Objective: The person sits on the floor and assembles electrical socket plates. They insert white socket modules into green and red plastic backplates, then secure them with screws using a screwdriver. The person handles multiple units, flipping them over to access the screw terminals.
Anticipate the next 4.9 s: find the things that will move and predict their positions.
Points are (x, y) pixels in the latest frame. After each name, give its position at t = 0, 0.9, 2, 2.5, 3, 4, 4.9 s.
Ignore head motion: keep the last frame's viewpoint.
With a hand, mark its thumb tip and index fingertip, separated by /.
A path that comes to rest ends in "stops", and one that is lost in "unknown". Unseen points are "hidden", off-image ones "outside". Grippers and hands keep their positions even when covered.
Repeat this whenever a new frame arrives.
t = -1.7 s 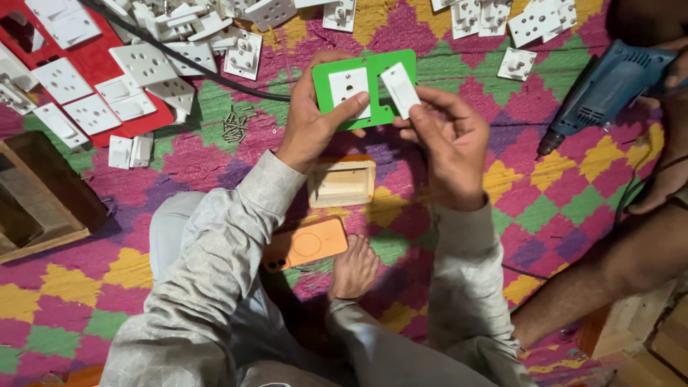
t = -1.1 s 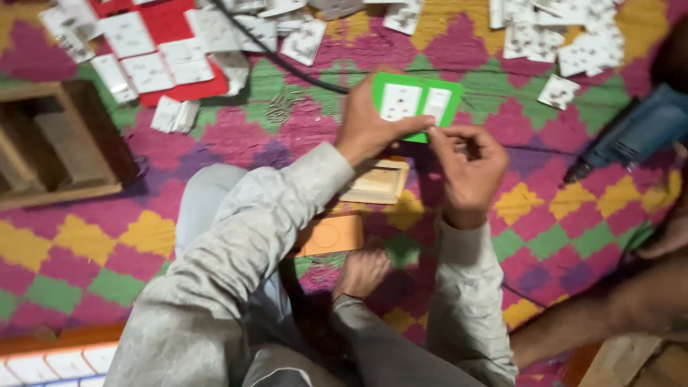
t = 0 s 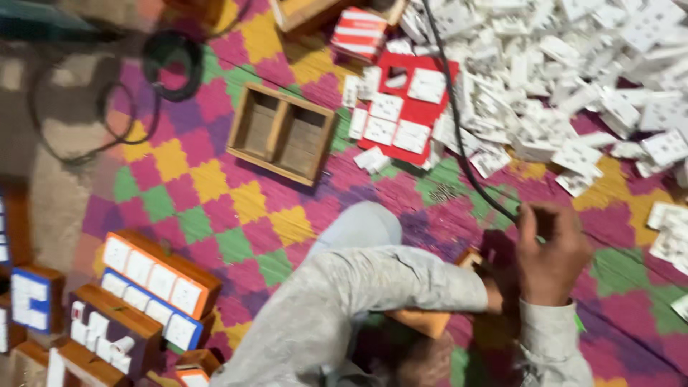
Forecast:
green plastic plate with socket: (579, 320) (567, 253) (579, 262) (576, 267) (482, 148) (563, 196) (571, 220)
white switch module: hidden (586, 264) (589, 272) (575, 266) (575, 240) (574, 186) (582, 210)
left hand: (543, 295)/(540, 255) (578, 271)/(568, 232) (577, 295)/(596, 226) (555, 298)/(597, 249) (459, 111)/(486, 119) (536, 158)/(589, 189) (549, 178)/(587, 212)
right hand: (526, 206)/(530, 209) (605, 269)/(614, 265) (610, 271)/(629, 269) (611, 261)/(627, 262) (483, 206)/(481, 196) (604, 242)/(614, 234) (598, 224)/(607, 224)

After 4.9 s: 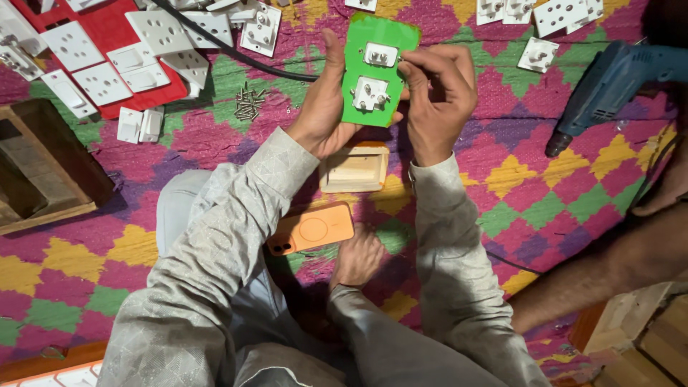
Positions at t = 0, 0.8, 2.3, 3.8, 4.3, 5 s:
green plastic plate with socket: (377, 72) (380, 72) (371, 64) (369, 69) (373, 70) (369, 100)
white switch module: (381, 55) (383, 57) (373, 46) (371, 53) (375, 54) (378, 75)
left hand: (321, 39)/(393, 51) (327, 35)/(392, 53) (311, 31)/(386, 38) (313, 31)/(379, 37) (320, 35)/(379, 37) (362, 63)/(379, 40)
right hand: (403, 61)/(409, 55) (400, 63)/(408, 57) (393, 99)/(413, 58) (389, 87)/(398, 55) (389, 86)/(397, 53) (388, 94)/(381, 65)

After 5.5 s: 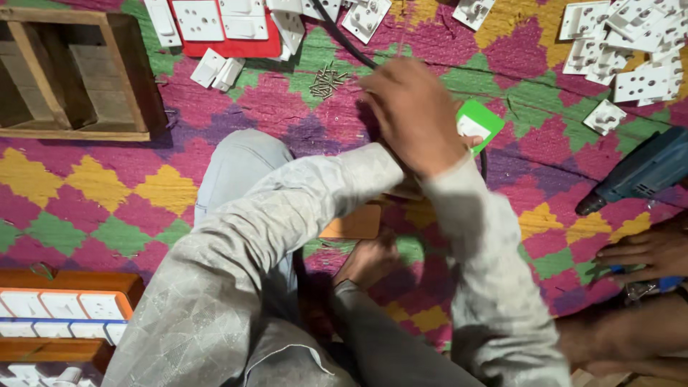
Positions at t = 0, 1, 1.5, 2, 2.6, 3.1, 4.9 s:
green plastic plate with socket: (477, 126) (463, 132) (473, 131) (487, 128) (493, 127) (501, 121) hidden
white switch module: (473, 129) (461, 132) (481, 119) (492, 117) (498, 118) (507, 108) hidden
left hand: (466, 146)/(459, 118) (473, 141)/(453, 100) (481, 135)/(485, 101) (493, 125)/(497, 103) (498, 126)/(502, 96) (513, 144)/(502, 61) unknown
right hand: (364, 97)/(362, 83) (362, 81)/(359, 66) (527, 101)/(547, 90) (529, 140)/(551, 136) (515, 132)/(542, 135) (519, 132)/(523, 122) (399, 135)/(407, 132)

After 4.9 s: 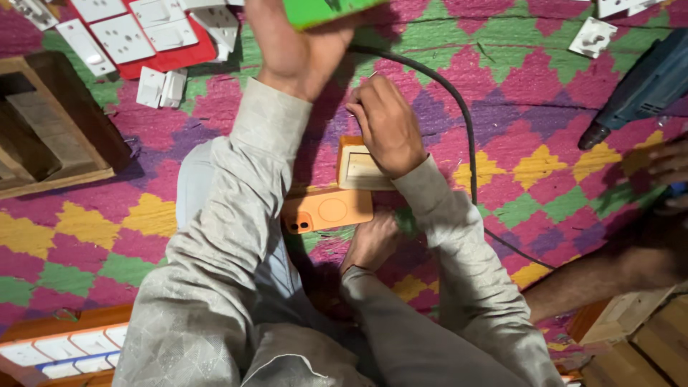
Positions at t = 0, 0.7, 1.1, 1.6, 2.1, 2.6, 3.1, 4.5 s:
green plastic plate with socket: hidden (434, 61) (432, 65) (435, 65) (434, 70) (434, 66) (436, 65) (403, 67)
white switch module: hidden (454, 77) (451, 82) (452, 84) (452, 91) (453, 88) (454, 85) (420, 89)
right hand: (354, 103)/(361, 98) (485, 59)/(489, 50) (466, 63)/(475, 56) (470, 67)/(475, 60) (476, 78)/(476, 68) (474, 78)/(474, 67) (497, 79)/(504, 62) (450, 76)/(452, 62)

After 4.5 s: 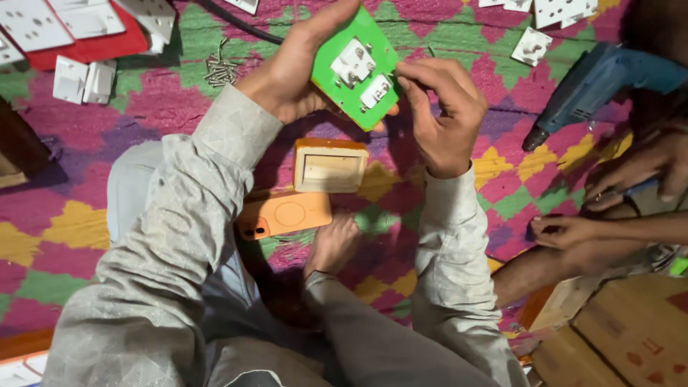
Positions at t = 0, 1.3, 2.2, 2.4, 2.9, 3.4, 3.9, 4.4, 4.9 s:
green plastic plate with socket: (357, 69) (354, 76) (353, 75) (354, 75) (356, 72) (341, 23) (330, 21) (333, 20) (349, 46)
white switch module: (375, 91) (374, 101) (375, 100) (375, 101) (377, 97) (362, 48) (351, 37) (355, 38) (371, 68)
left hand: outside/(392, 55) (347, 3)/(385, 46) (348, 2)/(388, 43) outside/(386, 37) outside/(383, 32) outside outside outside outside
right hand: (404, 78)/(404, 64) (396, 87)/(398, 77) (396, 89)/(405, 78) (397, 89)/(406, 81) (389, 107)/(405, 74) (392, 68)/(389, 40) (385, 38)/outside (392, 49)/(392, 27) (403, 76)/(407, 55)

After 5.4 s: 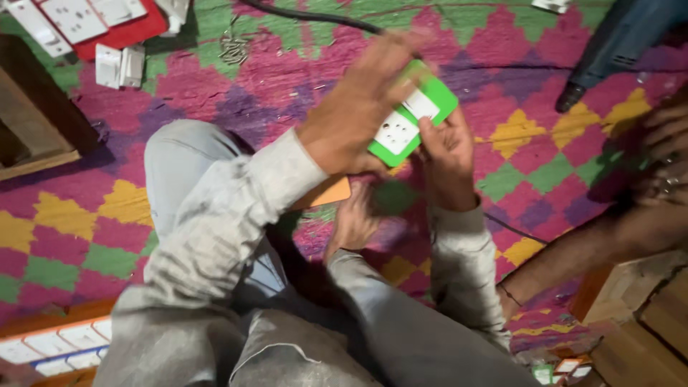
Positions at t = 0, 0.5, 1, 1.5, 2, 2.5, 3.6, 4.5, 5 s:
green plastic plate with socket: (413, 115) (361, 137) (345, 143) (566, 166) (546, 177) (546, 177) (546, 177) hidden hidden
white switch module: (420, 105) (375, 138) (436, 149) (494, 160) (549, 170) (549, 170) hidden hidden hidden
small orange wooden box: (387, 170) (361, 123) (342, 124) (552, 158) (528, 173) (528, 173) (528, 173) hidden hidden
left hand: (387, 176)/(432, 78) (334, 167)/(318, 102) (343, 175)/(329, 104) (331, 142)/(312, 104) (300, 144)/(291, 122) (119, 180)/(109, 185) (123, 196)/(100, 208) outside (3, 194)/outside
right hand: (425, 122)/(429, 89) (370, 155)/(394, 129) (369, 150)/(361, 114) (524, 168)/(588, 158) (306, 207)/(302, 162) (288, 237)/(266, 192) (409, 162)/(411, 156) (42, 62)/(24, 40) unknown

